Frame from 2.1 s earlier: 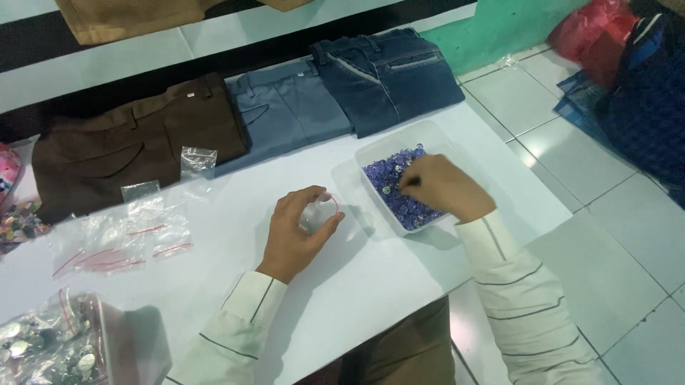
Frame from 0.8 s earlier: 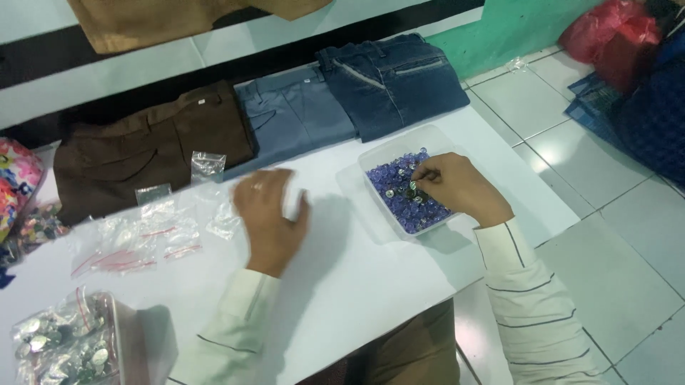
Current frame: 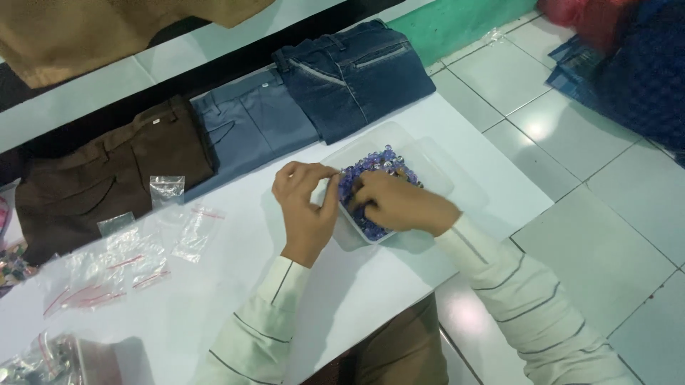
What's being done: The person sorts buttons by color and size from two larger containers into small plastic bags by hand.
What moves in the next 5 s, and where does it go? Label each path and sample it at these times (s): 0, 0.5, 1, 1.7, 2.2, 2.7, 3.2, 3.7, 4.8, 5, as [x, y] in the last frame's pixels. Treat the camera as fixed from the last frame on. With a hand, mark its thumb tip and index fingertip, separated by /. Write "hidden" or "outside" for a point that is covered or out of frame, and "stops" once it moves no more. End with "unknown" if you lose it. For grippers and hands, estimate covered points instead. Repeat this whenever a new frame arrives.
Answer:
small silver button: [340, 174] [330, 181] [332, 183] [335, 186] [334, 186] [335, 186] [336, 186] [335, 187] [276, 218] [261, 231]
dark metallic button: hidden hidden hidden hidden hidden hidden hidden hidden [284, 213] [274, 225]
left hand: [336, 175]/[340, 173] [327, 179]/[331, 179] [329, 179]/[330, 181] [328, 182]/[330, 184] [327, 183]/[331, 183] [328, 183]/[332, 185] [328, 183]/[332, 185] [327, 184]/[330, 187] [265, 224]/[269, 224] [249, 239]/[251, 240]
right hand: [359, 208]/[351, 205] [362, 193]/[348, 180] [381, 167]/[372, 167] [390, 174]/[382, 161] [385, 177]/[374, 172] [384, 183]/[372, 181] [377, 183]/[371, 186] [371, 187]/[365, 185] [286, 215]/[276, 216] [265, 228]/[260, 228]

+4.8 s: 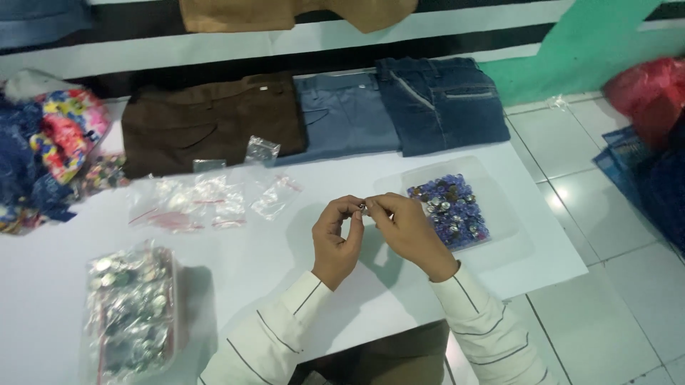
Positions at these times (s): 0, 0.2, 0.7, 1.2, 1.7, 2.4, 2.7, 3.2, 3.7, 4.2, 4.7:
small clear zip bag: [276, 197] [276, 197] [276, 197] [276, 197] [276, 197] [276, 197] [261, 187] stops
small silver button: [360, 207] [344, 214] [318, 223] [309, 219] [309, 212] [310, 206] stops
dark metallic button: [365, 205] [353, 212] [329, 218] [317, 219] [314, 214] stops
left hand: [358, 210]/[361, 211] [341, 218]/[343, 220] [308, 226]/[309, 226] [300, 222]/[301, 222] [301, 218]/[303, 217] [296, 208]/[290, 198] [284, 210]/[277, 196] [351, 249]/[356, 234] [427, 203]/[434, 200] [432, 202]/[429, 209] [444, 189]/[447, 190]
right hand: [373, 208]/[362, 206] [350, 213]/[342, 211] [326, 224]/[324, 219] [319, 224]/[316, 219] [314, 215]/[311, 210] [319, 211]/[319, 204] [324, 217]/[321, 209] [365, 285]/[356, 273] [485, 217]/[480, 208] [480, 214]/[472, 215] [478, 212]/[472, 220]

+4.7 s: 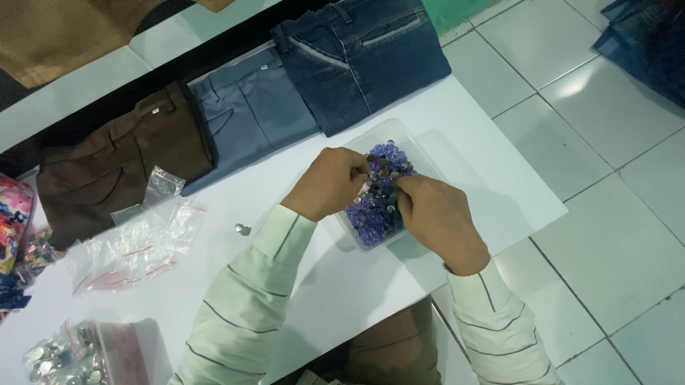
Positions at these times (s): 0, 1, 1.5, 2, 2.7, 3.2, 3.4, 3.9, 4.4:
small silver button: hidden hidden hidden [342, 162] [332, 166] [338, 170] [339, 171] [326, 174] [326, 180]
left hand: [360, 177]/[368, 175] [355, 178]/[362, 168] [329, 182]/[336, 173] [333, 163]/[342, 158] [324, 173]/[330, 159] [332, 175]/[338, 163] [332, 175]/[338, 163] [315, 175]/[322, 169] [317, 184]/[323, 178]
right hand: [402, 194]/[401, 203] [392, 191]/[382, 181] [369, 189]/[366, 190] [340, 170]/[337, 162] [364, 188]/[358, 182] [360, 186]/[350, 183] [361, 189]/[351, 187] [354, 178]/[348, 174] [346, 177]/[343, 170]

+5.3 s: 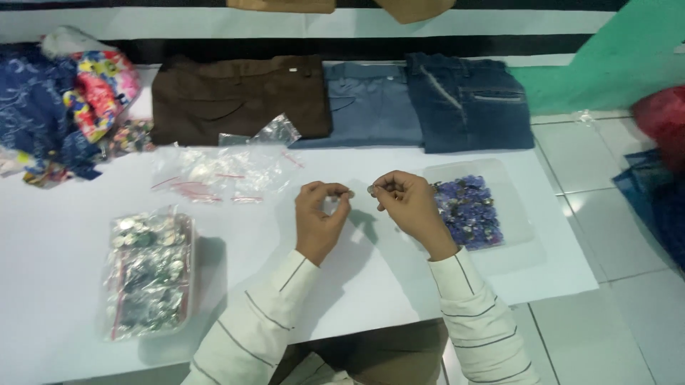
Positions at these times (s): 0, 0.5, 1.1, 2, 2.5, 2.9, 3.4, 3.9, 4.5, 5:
small silver button: [350, 194] [326, 205] stops
small silver button: [371, 189] [340, 204] stops
left hand: [345, 193]/[348, 191] [320, 208]/[321, 206] [318, 202]/[321, 200] [401, 233]/[406, 231] [430, 192]/[448, 192] stops
right hand: [376, 192]/[372, 188] [347, 206]/[343, 203] [344, 204]/[341, 202] [446, 251]/[433, 235] [447, 205]/[435, 201] [492, 200]/[472, 199] [471, 202]/[460, 200] [495, 201]/[473, 200] [497, 196]/[484, 192] [475, 195]/[465, 193]

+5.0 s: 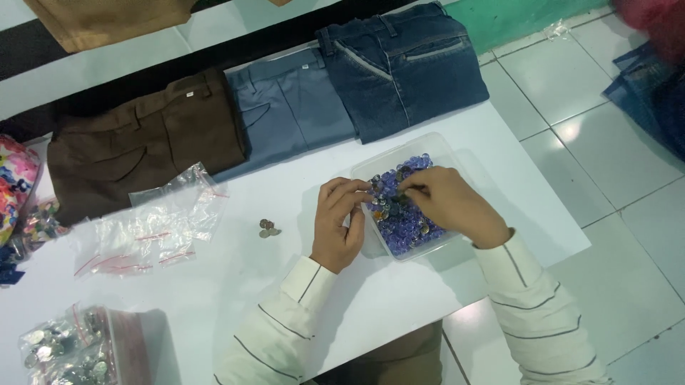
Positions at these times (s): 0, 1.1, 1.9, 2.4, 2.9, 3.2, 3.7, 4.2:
small silver button: hidden hidden hidden hidden [386, 193] [380, 197] [376, 200] [376, 202]
left hand: [355, 204]/[373, 202] [356, 205]/[373, 202] [353, 206]/[375, 198] [355, 209]/[375, 201] [375, 204]/[377, 191] [376, 202]/[377, 193] [374, 203]/[377, 198] [371, 205]/[375, 202]
right hand: [410, 189]/[404, 186] [394, 205]/[376, 194] [389, 195]/[381, 198] [389, 198]/[377, 198] [392, 190]/[386, 183] [387, 197]/[380, 195] [406, 209]/[395, 193] [431, 200]/[420, 196]

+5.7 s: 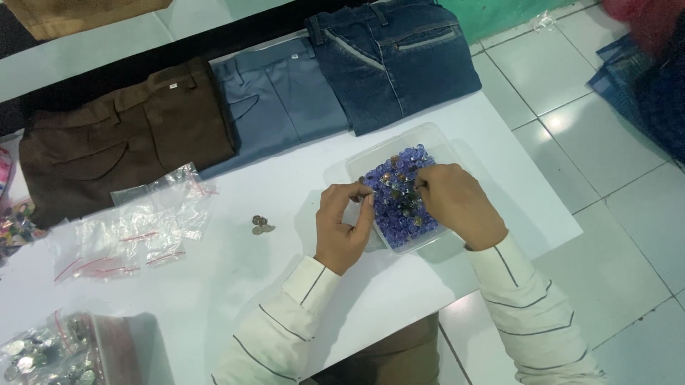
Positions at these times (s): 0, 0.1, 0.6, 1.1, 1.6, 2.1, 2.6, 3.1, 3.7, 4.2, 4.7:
right hand: [427, 189]/[421, 188] [425, 186]/[418, 184] [414, 206]/[409, 193] [413, 171]/[403, 162] [417, 171]/[403, 146] [427, 192]/[413, 175] [413, 182]/[408, 181] [414, 197]/[409, 182] [422, 181]/[411, 176] [417, 196]/[410, 192] [410, 198]/[401, 186]

